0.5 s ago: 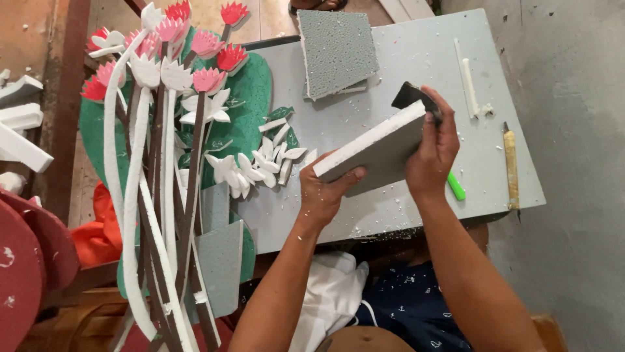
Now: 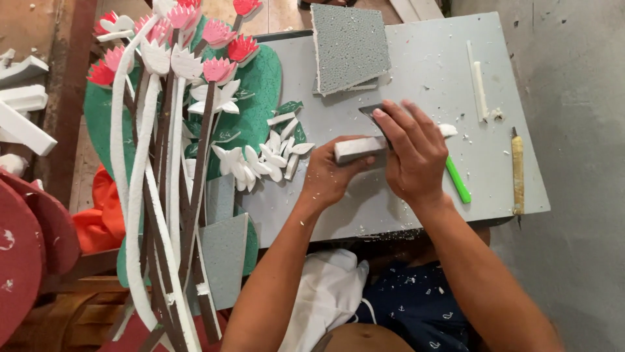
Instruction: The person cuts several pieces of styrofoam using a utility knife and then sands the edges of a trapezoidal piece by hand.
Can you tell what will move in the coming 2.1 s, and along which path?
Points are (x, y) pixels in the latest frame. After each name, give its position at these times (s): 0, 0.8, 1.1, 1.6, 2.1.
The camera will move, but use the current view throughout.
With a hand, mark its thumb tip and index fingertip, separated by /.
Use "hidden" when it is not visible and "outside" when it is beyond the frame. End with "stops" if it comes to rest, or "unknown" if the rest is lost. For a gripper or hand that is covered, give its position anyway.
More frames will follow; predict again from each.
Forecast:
gray trapezoidal styrofoam piece with white edge: (383, 146) (385, 145) (376, 145) (376, 150) (369, 149)
black sandpaper piece: (377, 115) (343, 136) (415, 116) (405, 125) (384, 132)
left hand: (374, 163)/(370, 139) (356, 159)/(354, 150) (360, 163)/(356, 146) stops
right hand: (394, 137)/(375, 114) (356, 163)/(332, 139) (410, 148)/(391, 121) (401, 156)/(384, 131) (393, 161)/(373, 136)

